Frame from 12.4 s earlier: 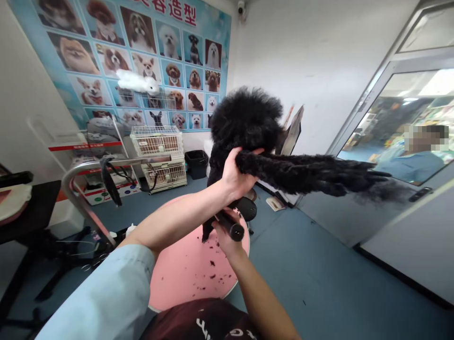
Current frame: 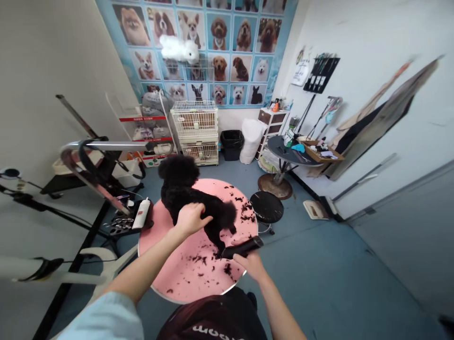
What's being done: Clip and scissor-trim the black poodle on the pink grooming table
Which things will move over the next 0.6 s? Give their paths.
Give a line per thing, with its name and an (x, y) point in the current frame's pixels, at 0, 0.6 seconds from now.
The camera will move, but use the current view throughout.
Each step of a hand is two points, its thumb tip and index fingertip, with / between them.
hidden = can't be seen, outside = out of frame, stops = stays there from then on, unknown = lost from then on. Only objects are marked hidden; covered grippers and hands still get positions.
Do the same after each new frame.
left hand: (214, 221)/(210, 213) (232, 211)/(233, 210)

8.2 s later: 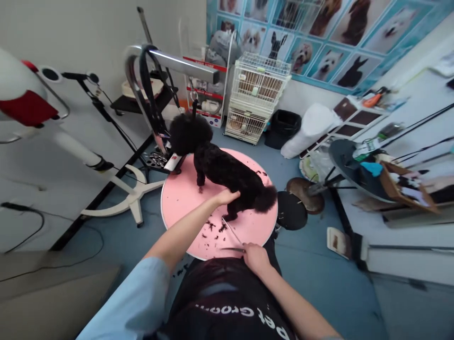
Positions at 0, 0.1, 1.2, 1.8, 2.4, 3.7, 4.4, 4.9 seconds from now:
black poodle: hidden hidden (223, 172) (228, 175) (239, 181) (236, 182) (233, 186) (232, 187)
curved steel scissors: (238, 249) (237, 245) (236, 247) (266, 230) (273, 273) (273, 265) (267, 259) (262, 256)
purple metal comb: (233, 233) (234, 231) (232, 235) (263, 224) (259, 233) stops
right hand: (248, 250)/(243, 247) (243, 251)/(239, 245) (241, 251)/(237, 239) (264, 231)/(263, 237) (262, 276)/(262, 283) (293, 285)/(272, 275) (286, 279)/(266, 267) (276, 274)/(262, 263)

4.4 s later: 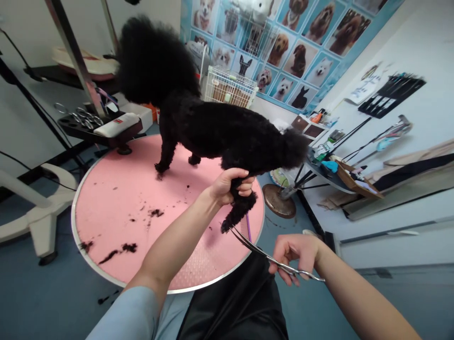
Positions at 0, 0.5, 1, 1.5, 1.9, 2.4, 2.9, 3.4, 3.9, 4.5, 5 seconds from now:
black poodle: (213, 129) (211, 128) (211, 128) (214, 130) (216, 131) (217, 130) (224, 134) (256, 145) (261, 141) (249, 142) (240, 143)
curved steel scissors: (272, 259) (263, 255) (258, 258) (257, 259) (259, 256) (255, 275) (270, 274) (256, 241) (259, 230) (262, 217) (279, 215)
left hand: (250, 174)/(241, 176) (252, 176)/(240, 178) (254, 181)/(245, 185) (257, 184)/(247, 189) (262, 187)/(250, 194) (262, 186)/(251, 192) (252, 169)/(263, 186) (269, 180)/(267, 194) (276, 185)/(269, 185) (268, 182)/(267, 184) (264, 183)/(269, 185)
right hand: (311, 285)/(272, 275) (293, 280)/(263, 270) (287, 288)/(257, 274) (286, 288)/(255, 274) (287, 277)/(256, 274) (273, 311)/(247, 290) (262, 277)/(259, 292) (253, 256)/(250, 248) unknown

